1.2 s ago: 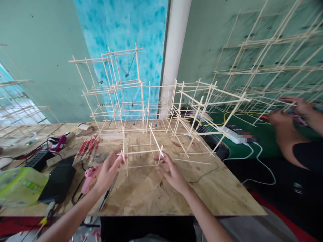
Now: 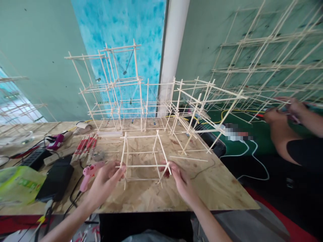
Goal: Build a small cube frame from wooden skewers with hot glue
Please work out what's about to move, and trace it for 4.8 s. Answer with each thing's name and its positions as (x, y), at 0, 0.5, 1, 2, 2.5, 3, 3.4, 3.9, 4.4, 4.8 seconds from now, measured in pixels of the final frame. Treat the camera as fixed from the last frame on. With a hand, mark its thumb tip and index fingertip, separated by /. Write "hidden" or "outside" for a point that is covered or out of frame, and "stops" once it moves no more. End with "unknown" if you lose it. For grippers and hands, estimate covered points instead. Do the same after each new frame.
left hand: (125, 166)/(125, 171) (128, 187)/(129, 174) (126, 188)/(130, 174) (125, 183)/(128, 179) (121, 162)/(122, 171) (128, 185)/(129, 172) (127, 186)/(128, 175) (128, 188)/(129, 170) (127, 188)/(127, 167) (127, 185)/(128, 169)
right hand: (170, 166)/(160, 164) (160, 183)/(157, 179) (162, 187)/(156, 176) (165, 180)/(160, 178) (164, 169)/(159, 160) (159, 178)/(156, 179) (160, 177)/(156, 177) (156, 184)/(155, 169) stops

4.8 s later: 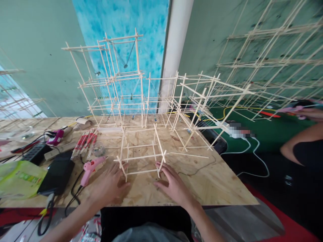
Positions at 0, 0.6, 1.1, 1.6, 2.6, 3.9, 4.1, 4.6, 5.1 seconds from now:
small wooden skewer cube frame: (141, 151) (144, 150) (144, 152) (144, 152) (144, 153) (145, 153) (145, 157) (145, 157) (142, 153)
left hand: (127, 181)/(129, 165) (125, 167)/(125, 166) (131, 177)/(129, 163) (131, 184)/(131, 165) (126, 174)/(126, 170) (126, 178)/(125, 169) (127, 173)/(123, 157) (128, 182)/(128, 168) (126, 184)/(126, 167)
right hand: (157, 181)/(154, 164) (165, 171)/(165, 160) (162, 173)/(160, 169) (158, 184)/(157, 168) (167, 178)/(161, 172) (167, 173)/(163, 174) (172, 168)/(163, 164) (159, 188)/(159, 170) (157, 190)/(155, 169)

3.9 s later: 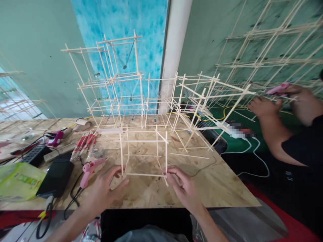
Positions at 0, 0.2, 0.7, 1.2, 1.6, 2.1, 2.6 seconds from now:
left hand: (126, 179)/(125, 170) (126, 175)/(122, 159) (127, 184)/(128, 169) (126, 186)/(125, 169) (126, 187)/(126, 168) (126, 185)/(125, 166) (130, 176)/(129, 164)
right hand: (167, 174)/(163, 176) (172, 169)/(163, 165) (160, 190)/(159, 171) (157, 191)/(156, 170) (158, 192)/(156, 172) (158, 190)/(156, 171) (160, 181)/(158, 170)

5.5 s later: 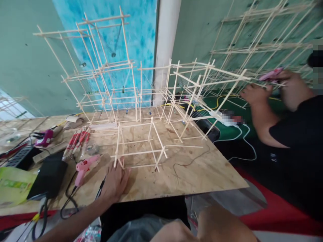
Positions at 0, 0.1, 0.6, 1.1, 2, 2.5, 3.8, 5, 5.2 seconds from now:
left hand: (127, 169)/(124, 157) (127, 169)/(124, 157) (128, 169)/(124, 156) (127, 170)/(124, 156) (129, 163)/(127, 151) (128, 162)/(128, 153) (129, 162)/(126, 149) (128, 157)/(129, 149) (127, 156)/(128, 147)

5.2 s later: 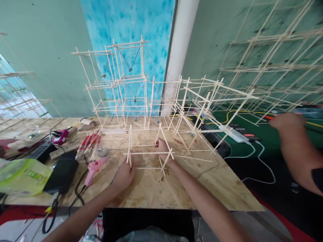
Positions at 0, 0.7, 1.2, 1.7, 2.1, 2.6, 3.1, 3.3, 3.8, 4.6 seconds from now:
piece of thin brown string: (204, 172) (204, 172) (204, 172) (204, 172) (204, 172) (204, 172) (202, 174) (201, 175) (198, 174) (172, 185)
left hand: (136, 160)/(137, 152) (134, 158)/(132, 152) (135, 159)/(132, 153) (134, 160)/(133, 152) (133, 159)/(134, 152) (135, 160)/(135, 152) (135, 160)/(135, 153) (135, 161)/(136, 154) (134, 161)/(136, 154) (137, 167)/(129, 152)

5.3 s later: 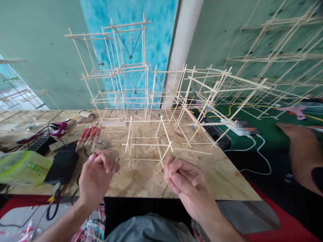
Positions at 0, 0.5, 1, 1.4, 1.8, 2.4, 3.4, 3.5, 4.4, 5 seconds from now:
piece of thin brown string: (167, 184) (140, 180) (126, 179) (119, 178) (123, 187) hidden (132, 191) (131, 191) hidden (134, 190)
left hand: (95, 153)/(105, 171) (86, 139)/(98, 164) (100, 149)/(116, 165) (92, 166)/(116, 165) (92, 163)/(110, 176) (88, 151)/(117, 169) (127, 175)/(125, 183) (126, 172)/(124, 182) (133, 161)/(130, 171) (129, 177)/(132, 169)
right hand: (171, 174)/(170, 178) (121, 193)/(125, 193) (115, 177)/(118, 176) (119, 179)/(121, 179) (121, 180)/(124, 182) (93, 229)/(97, 217) (133, 176)/(137, 178) (133, 176)/(136, 179) (114, 181)/(116, 185) (132, 174)/(133, 178)

